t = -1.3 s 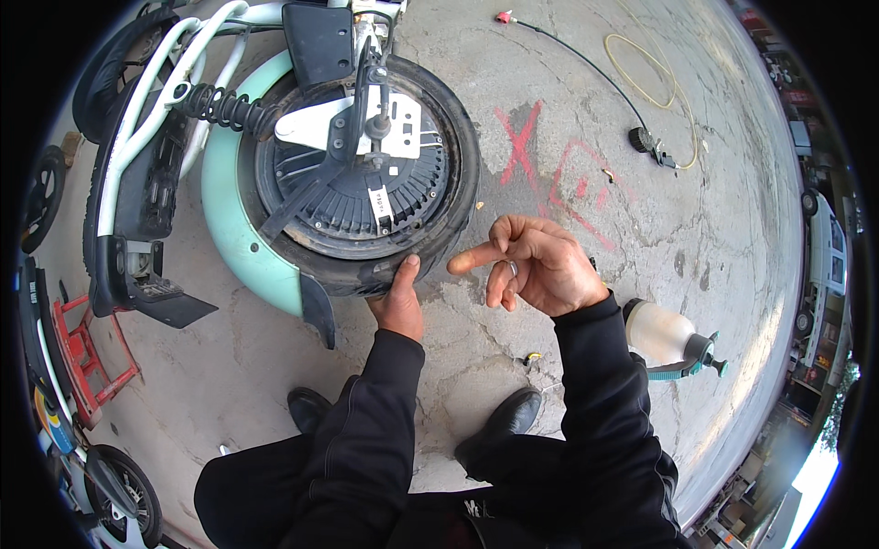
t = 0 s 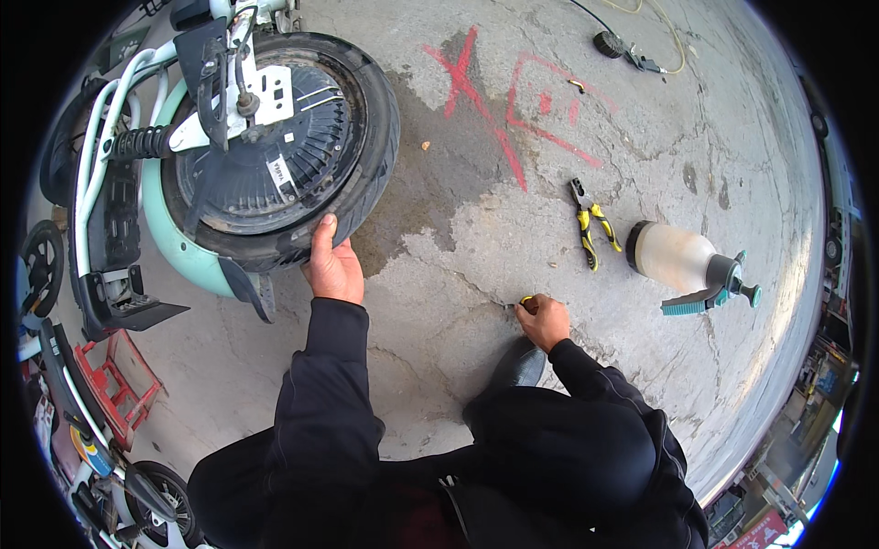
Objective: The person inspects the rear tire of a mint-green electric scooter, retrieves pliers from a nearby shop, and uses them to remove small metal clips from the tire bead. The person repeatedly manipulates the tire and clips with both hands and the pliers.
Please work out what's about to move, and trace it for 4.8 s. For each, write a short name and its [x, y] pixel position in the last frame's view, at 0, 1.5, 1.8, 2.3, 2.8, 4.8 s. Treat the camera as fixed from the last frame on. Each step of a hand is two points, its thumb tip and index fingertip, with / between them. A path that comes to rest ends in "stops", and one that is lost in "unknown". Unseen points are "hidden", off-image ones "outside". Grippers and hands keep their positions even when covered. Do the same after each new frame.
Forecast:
left hand: [325, 218]/[314, 201] [348, 214]/[334, 201] [349, 213]/[339, 200] [350, 211]/[337, 201] [352, 210]/[341, 198] [361, 225]/[341, 205]
right hand: [519, 308]/[528, 309] [357, 201]/[366, 190] [355, 203]/[369, 191] [360, 204]/[373, 191] [361, 205]/[368, 194] [365, 217]/[363, 204]

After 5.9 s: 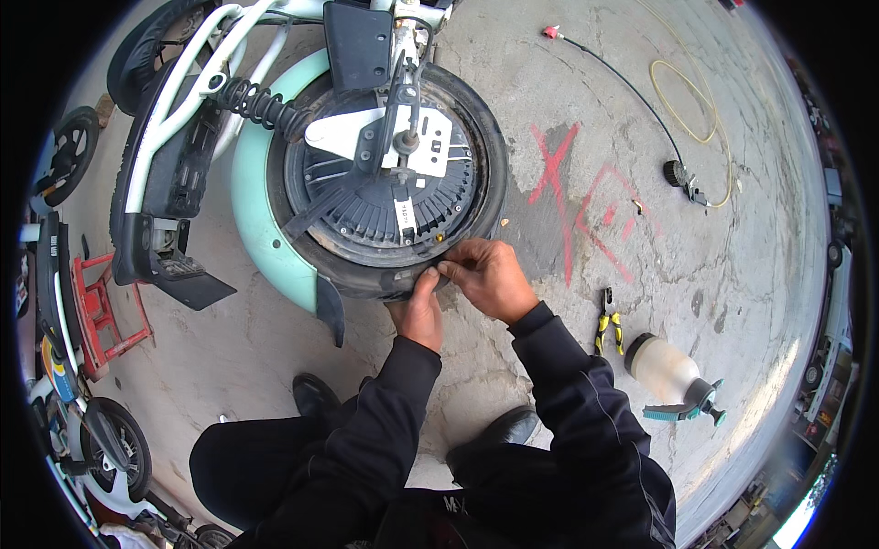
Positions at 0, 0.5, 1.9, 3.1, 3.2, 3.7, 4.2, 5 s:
left hand: [429, 270]/[406, 245] [418, 276]/[398, 260] [422, 283]/[399, 257] [405, 278]/[431, 271] [401, 275]/[428, 270] [406, 263]/[431, 253] [406, 265]/[433, 259] [416, 270]/[427, 251]
right hand: [445, 267]/[451, 264] [439, 277]/[440, 270] [446, 273]/[449, 265] [425, 268]/[438, 261] [423, 268]/[437, 263] [436, 261]/[440, 260] [432, 267]/[435, 263] [423, 259]/[444, 264]

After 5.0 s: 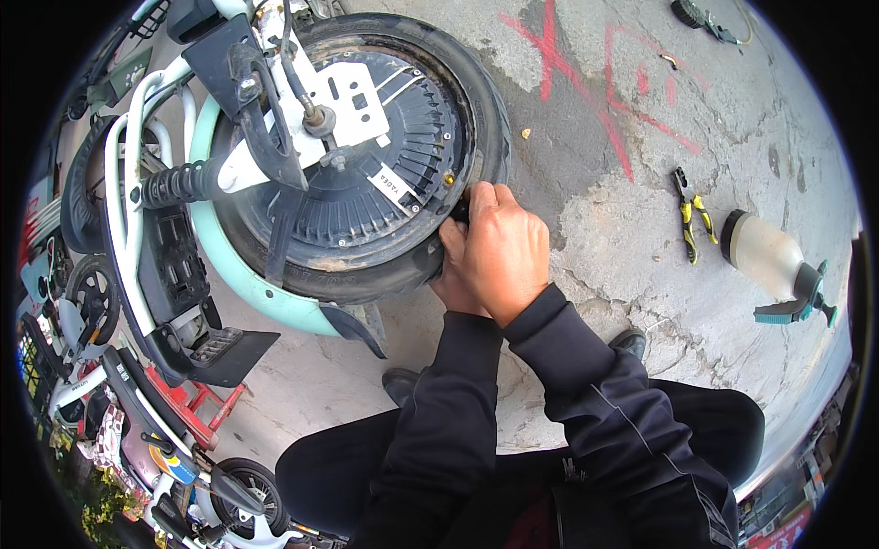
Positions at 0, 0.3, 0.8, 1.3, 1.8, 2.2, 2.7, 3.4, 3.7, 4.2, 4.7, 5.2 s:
brass angled tire valve stem: [471, 208] [474, 212] [482, 473] outside [616, 210] [637, 207] [654, 213] stops
scooter rear wheel with black tire: [360, 158] [366, 159] [373, 146] [367, 139] stops
left hand: [451, 230]/[457, 202] [462, 230]/[430, 208] [458, 225]/[420, 206] [453, 220]/[430, 200] [450, 225]/[430, 205] [428, 229]/[417, 206] [403, 227]/[400, 212] [376, 229]/[385, 212] [363, 227]/[373, 211] [358, 233]/[363, 215] [378, 254]/[391, 230] [370, 234]/[369, 223]
right hand: [450, 219]/[477, 214] [488, 220]/[507, 214] [504, 457]/[496, 428] [514, 526]/[508, 505] [615, 205]/[613, 215] [642, 206]/[641, 208] [594, 193]/[587, 194] [452, 172]/[444, 175] [441, 181]/[437, 186] [454, 174]/[443, 184] [463, 195]/[443, 203] [445, 178]/[442, 175]

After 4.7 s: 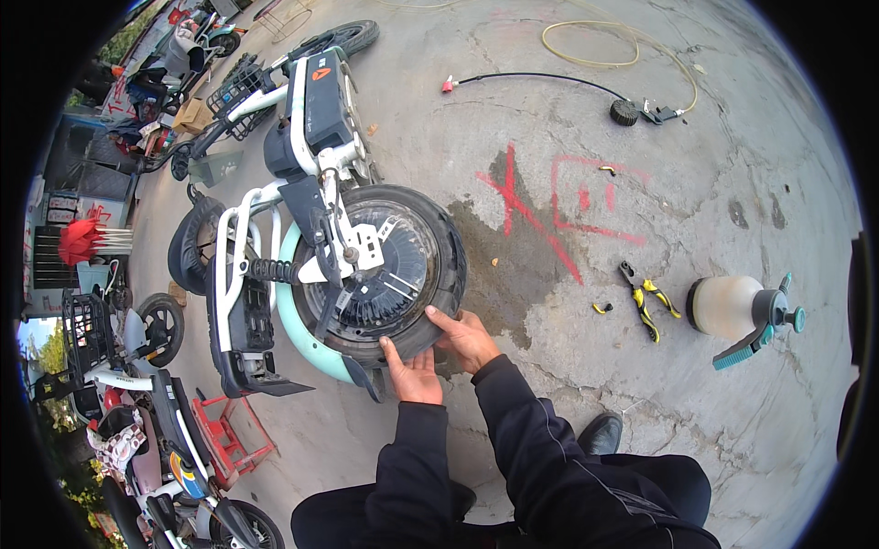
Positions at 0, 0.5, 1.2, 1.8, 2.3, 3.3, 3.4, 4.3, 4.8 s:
left hand: [379, 341]/[397, 333] [377, 329]/[382, 326] [378, 347]/[396, 341] [367, 328]/[377, 327] [367, 332]/[373, 332] [360, 342]/[371, 337] [359, 336]/[368, 332] [379, 342]/[389, 337] [377, 329]/[382, 325]
right hand: [429, 307]/[429, 316] [424, 297]/[430, 297] [427, 329]/[431, 337] [424, 304]/[424, 299] [436, 261]/[444, 274] [443, 268]/[456, 276] [436, 277]/[445, 280] [447, 289]/[445, 301] [422, 311]/[424, 304]

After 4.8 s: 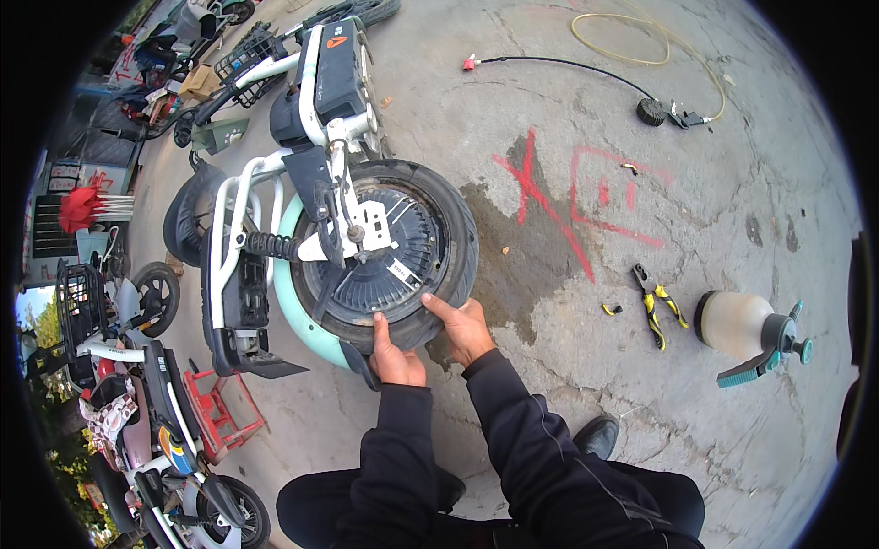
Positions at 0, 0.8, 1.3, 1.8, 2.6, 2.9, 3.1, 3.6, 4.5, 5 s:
scooter rear wheel with black tire: [385, 254] [386, 255] [393, 255] [407, 255] stops
left hand: [378, 313]/[383, 308] [389, 325]/[386, 316] [438, 321]/[455, 318] [414, 336]/[431, 329] [389, 355]/[399, 351] [369, 338]/[380, 339] [366, 338]/[378, 339] [370, 340]/[377, 352] [369, 346]/[384, 356] [384, 324]/[389, 332]
right hand: [427, 297]/[429, 289] [451, 274]/[455, 275] [473, 225]/[493, 247] [485, 229]/[511, 262] [426, 168]/[460, 177] [433, 168]/[463, 186] [434, 171]/[466, 186] [442, 173]/[462, 197] [442, 177]/[459, 201] [436, 172]/[457, 194]

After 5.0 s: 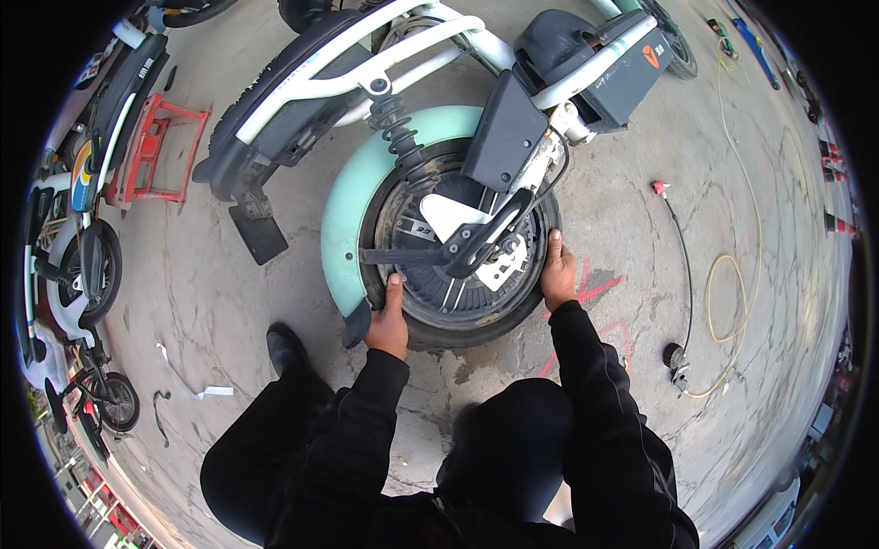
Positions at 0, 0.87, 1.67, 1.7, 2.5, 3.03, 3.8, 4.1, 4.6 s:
left hand: [393, 278]/[382, 274] [394, 283]/[380, 274] [375, 298]/[366, 289] [376, 296]/[368, 287] [381, 294]/[377, 287] [373, 294]/[366, 283] [390, 319]/[389, 303] [459, 366]/[438, 339] [446, 330]/[439, 303]
right hand: [558, 230]/[541, 245] [561, 232]/[545, 246] [538, 178]/[534, 158] [540, 178]/[535, 157] [540, 189]/[537, 170] [538, 182]/[535, 168] [538, 187]/[532, 192] [538, 283]/[521, 287] [461, 327]/[451, 313]

